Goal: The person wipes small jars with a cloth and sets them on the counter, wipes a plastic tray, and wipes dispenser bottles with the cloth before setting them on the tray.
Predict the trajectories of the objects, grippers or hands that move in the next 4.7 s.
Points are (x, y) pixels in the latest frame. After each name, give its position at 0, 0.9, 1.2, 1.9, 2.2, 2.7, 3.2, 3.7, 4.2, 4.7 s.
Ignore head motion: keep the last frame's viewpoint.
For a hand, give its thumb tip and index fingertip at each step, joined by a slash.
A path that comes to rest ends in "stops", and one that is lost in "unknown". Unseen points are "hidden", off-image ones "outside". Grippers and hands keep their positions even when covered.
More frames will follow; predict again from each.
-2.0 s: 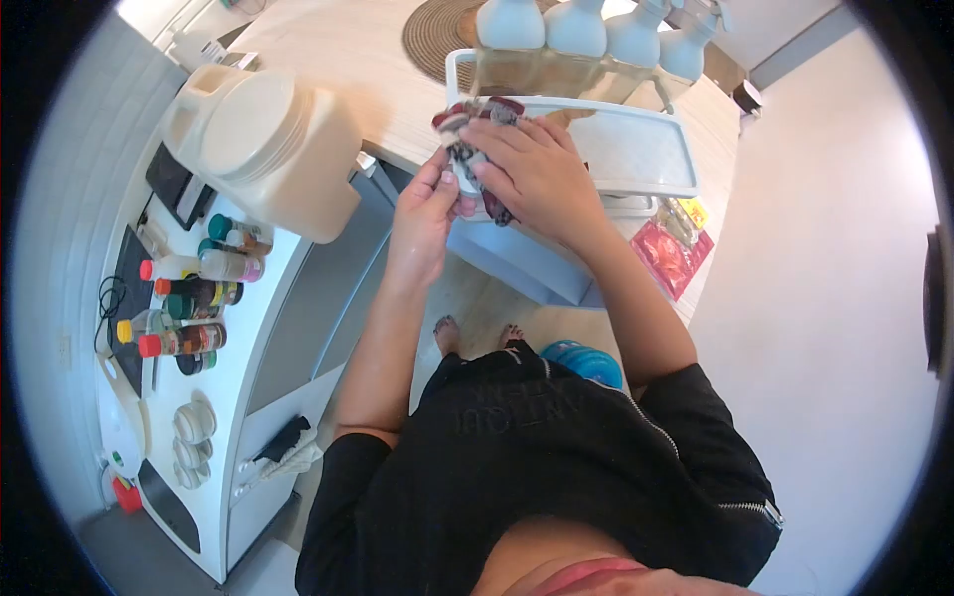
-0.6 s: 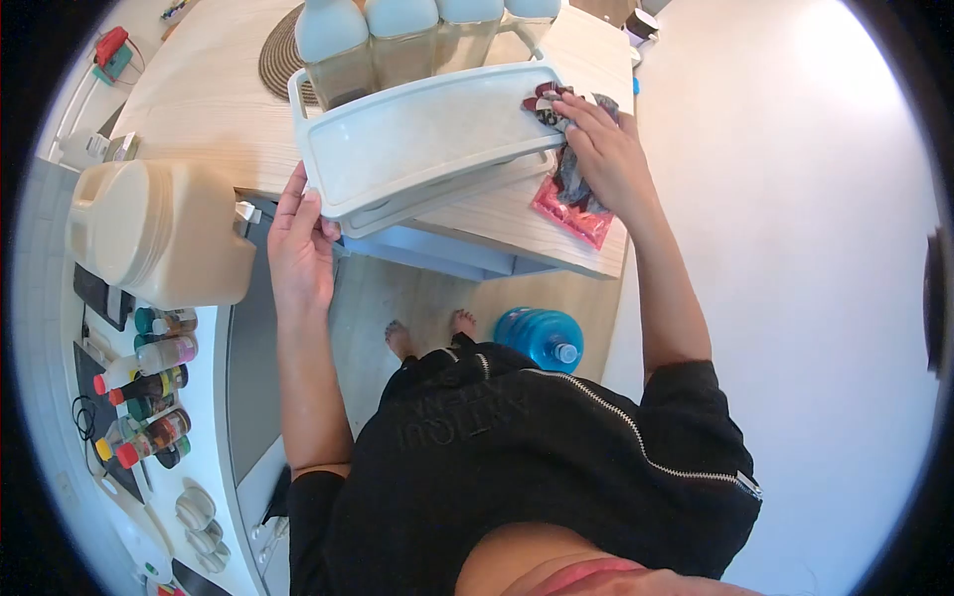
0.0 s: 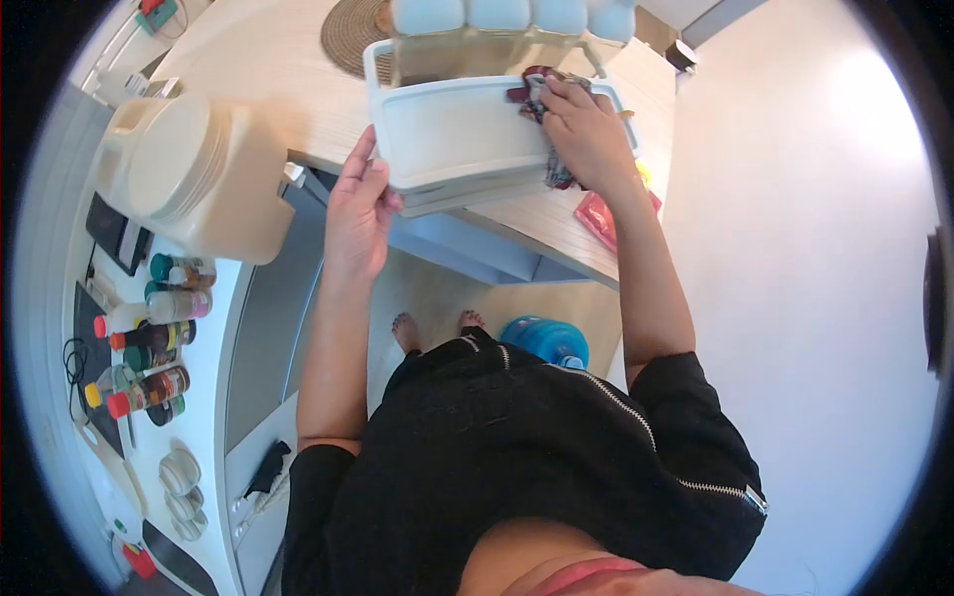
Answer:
multicolored patchwork cloth: (552, 116) (592, 134) (689, 153) (528, 224) (625, 118) (644, 136) (463, 270) (433, 111) (532, 144) (616, 94)
right hand: (554, 115)/(543, 95) (619, 164)/(589, 143) (709, 144)/(694, 119) (539, 194)/(514, 163) (641, 117)/(623, 102) (659, 117)/(646, 97) (459, 240)/(416, 232) (452, 138)/(417, 109) (547, 179)/(514, 158) (629, 105)/(618, 91)

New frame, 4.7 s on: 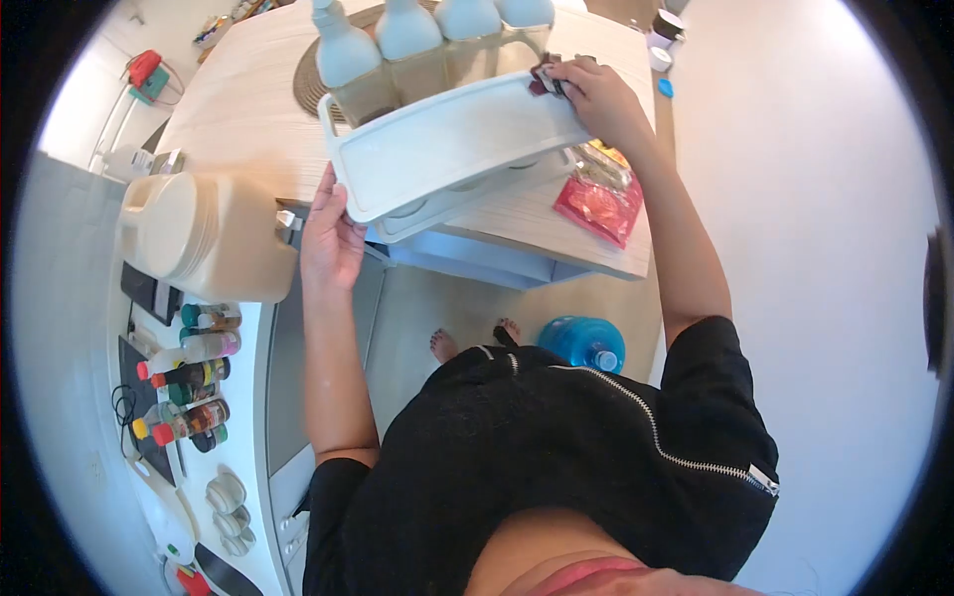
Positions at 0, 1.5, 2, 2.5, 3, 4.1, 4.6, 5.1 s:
multicolored patchwork cloth: (555, 77) (554, 141) (549, 143) (170, 120) (404, 48) (488, 235) (475, 255) (536, 262)
white-topped dispenser bottle with dark sauce: (356, 82) (355, 73) (346, 85) (188, 59) (365, 164) (483, 197) (472, 176) (480, 203)
left hand: (339, 188)/(339, 163) (370, 41)/(316, 6) (380, 79)/(331, 45) (204, 42)/outside (407, 242)/(345, 69) (530, 257)/(444, 156) (489, 251)/(415, 161) (537, 300)/(453, 194)
right hand: (570, 85)/(556, 74) (602, 99)/(542, 82) (596, 110)/(531, 92) (143, 97)/outside outside (461, 124)/(418, 80) (403, 279)/(405, 169) (468, 190)/(455, 120)

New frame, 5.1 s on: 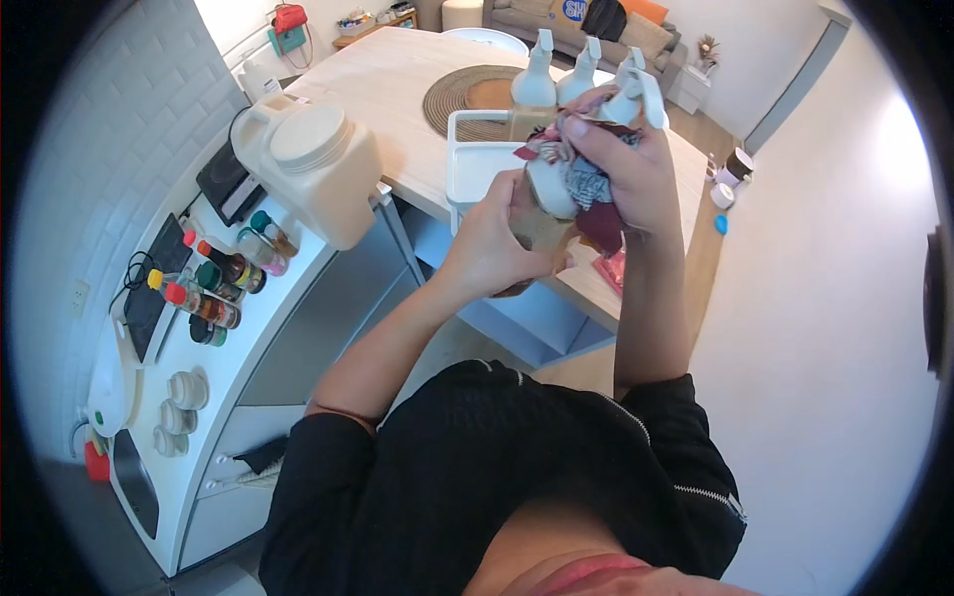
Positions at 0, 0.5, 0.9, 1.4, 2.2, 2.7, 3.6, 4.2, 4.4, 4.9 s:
multicolored patchwork cloth: (586, 176) (595, 178) (578, 283) (547, 294) (450, 124) (514, 144) (689, 293) (691, 292) (698, 285) (680, 284)
white-topped dispenser bottle with dark sauce: (549, 206) (574, 231) (579, 175) (560, 140) (232, 137) (379, 63) (481, 97) (487, 105) stops
left hand: (571, 261)/(539, 180) (583, 285)/(564, 200) (610, 232)/(565, 149) (594, 198)/(555, 121) (269, 159)/(257, 114) (415, 42)/(389, 15) (497, 117)/(482, 81) (493, 117)/(456, 80) (559, 115)/(537, 59) (561, 59)/(536, 63)
right hand: (570, 122)/(569, 107) (626, 259)/(557, 167) (621, 205)/(581, 185) (569, 237)/(535, 242) (431, 119)/(444, 116) (519, 146)/(517, 125) (724, 272)/(710, 263) (730, 277)/(707, 261) (712, 262)/(713, 245) (709, 270)/(695, 248)

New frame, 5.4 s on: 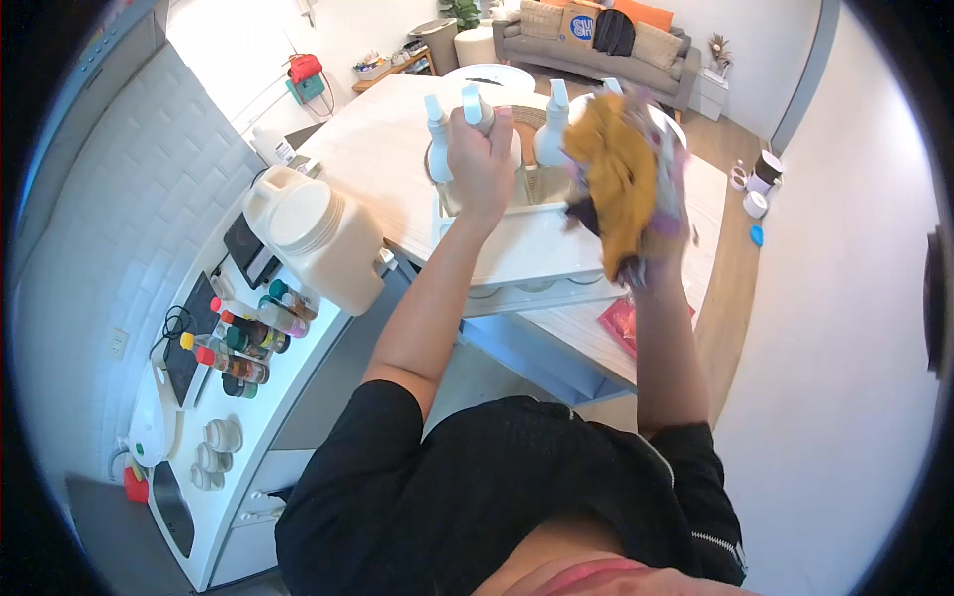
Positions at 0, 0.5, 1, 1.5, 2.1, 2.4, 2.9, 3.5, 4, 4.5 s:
multicolored patchwork cloth: (623, 182) (645, 159) (531, 146) (596, 137) (571, 181) (625, 197) (598, 265) (588, 263) (618, 252) (717, 314)
white-topped glass dispenser bottle: (496, 156) (496, 118) (516, 169) (524, 195) (541, 153) (561, 156) (529, 137) (574, 185) (545, 153) (514, 141)
left hand: (504, 110)/(488, 116) (490, 15)/(473, 19) (545, 134)/(523, 98) (517, 88)/(507, 87) (564, 26)/(547, 53) outside/(529, 10) outside/(444, 11) outside/(563, 27) outside (502, 3)/(492, 24)
right hand: (687, 149)/(625, 113) (690, 121)/(650, 92) (496, 98)/(516, 79) (620, 80)/(566, 64) (566, 144)/(572, 120) (599, 131)/(568, 134) (639, 203)/(598, 175) (627, 222)/(573, 201) (644, 215)/(615, 215) (730, 275)/(715, 264)

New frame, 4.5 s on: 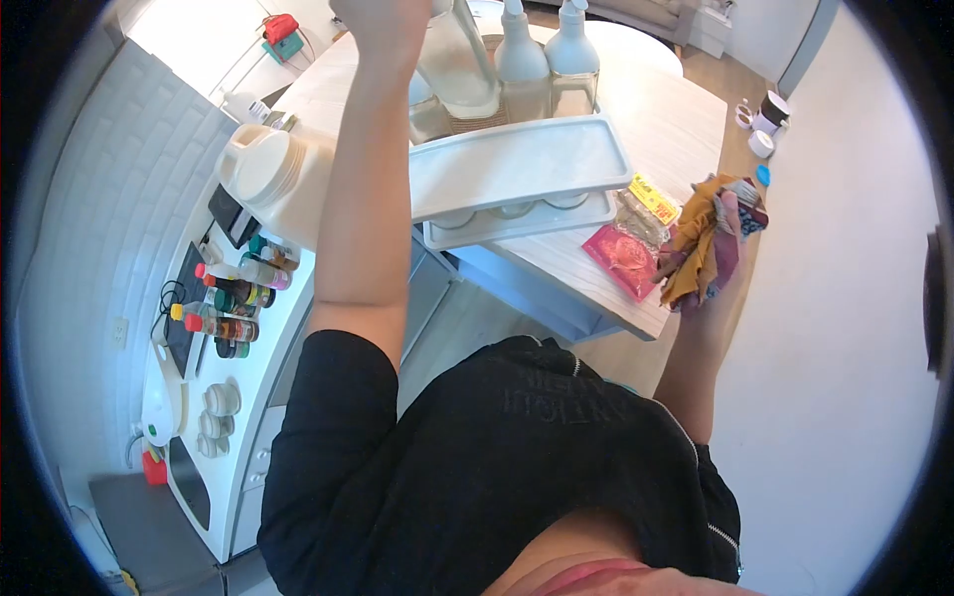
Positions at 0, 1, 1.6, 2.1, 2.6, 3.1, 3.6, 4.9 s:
multicolored patchwork cloth: (711, 238) (718, 281) (711, 261) (696, 267) (750, 140) outside (588, 11) (607, 36)
white-topped glass dispenser bottle: (452, 52) (470, 92) (461, 91) stops
white-topped glass dispenser bottle: (523, 82) (523, 82) (527, 82) (536, 79) (526, 50) (552, 76) (569, 79) (584, 70)
left hand: outside (483, 17)/(450, 30) (541, 54)/(509, 34) (538, 21)/(517, 27) outside (617, 63)/(570, 3) (626, 83)/(597, 27) outside
right hand: (724, 192)/(706, 180) (741, 251)/(724, 248) (763, 247)/(720, 209) (713, 263)/(709, 232) (797, 138)/(791, 92) outside outside (569, 28)/outside

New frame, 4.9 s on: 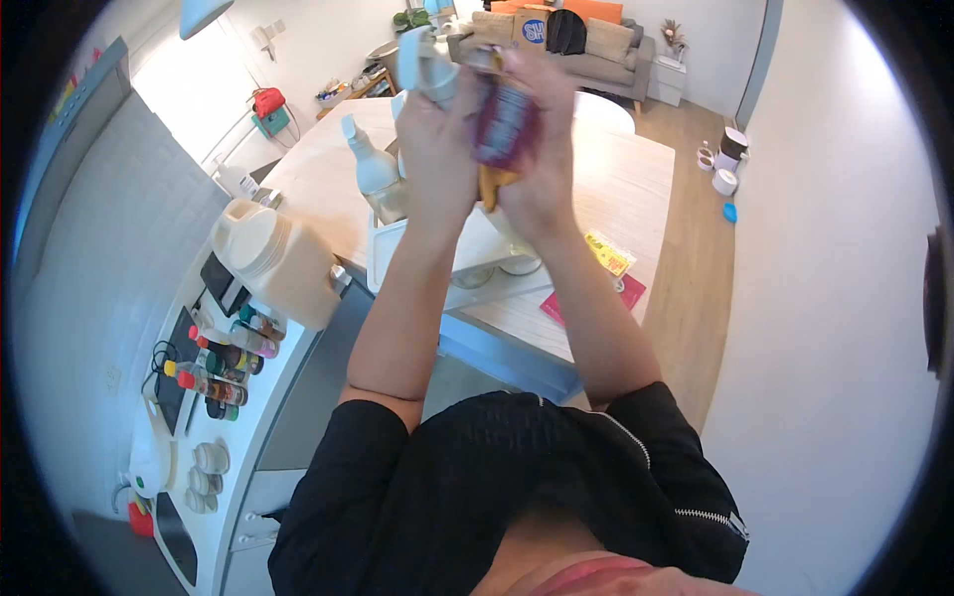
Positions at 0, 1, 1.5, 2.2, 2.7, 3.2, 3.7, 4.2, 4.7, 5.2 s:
multicolored patchwork cloth: (504, 122) (525, 243) (563, 251) (564, 215) (653, 253) (684, 301) (683, 311) (697, 299) (693, 312) (714, 157)
white-topped glass dispenser bottle: (477, 156) (487, 141) (495, 136) (497, 133) (466, 127) (470, 153) (473, 165) stops
white-topped glass dispenser bottle: (517, 151) (517, 151) (517, 151) (517, 151) (517, 151) (517, 151) (517, 151) (517, 151) (522, 150) (578, 162)
left hand: (480, 60)/(486, 78) outside/(361, 27) (370, 3)/(391, 30) outside outside/(446, 34) (476, 55)/(442, 55) (494, 97)/(459, 106) (557, 156)/(511, 118) (541, 87)/(519, 101) (661, 91)/(614, 88)
right hand: (476, 121)/(502, 69) (549, 169)/(484, 158) (624, 192)/(568, 175) (582, 182)/(560, 188) (676, 225)/(662, 216) (714, 274)/(693, 265) (715, 283)/(688, 271) (721, 297)/(698, 267) (727, 311)/(697, 269) (756, 165)/(726, 110)

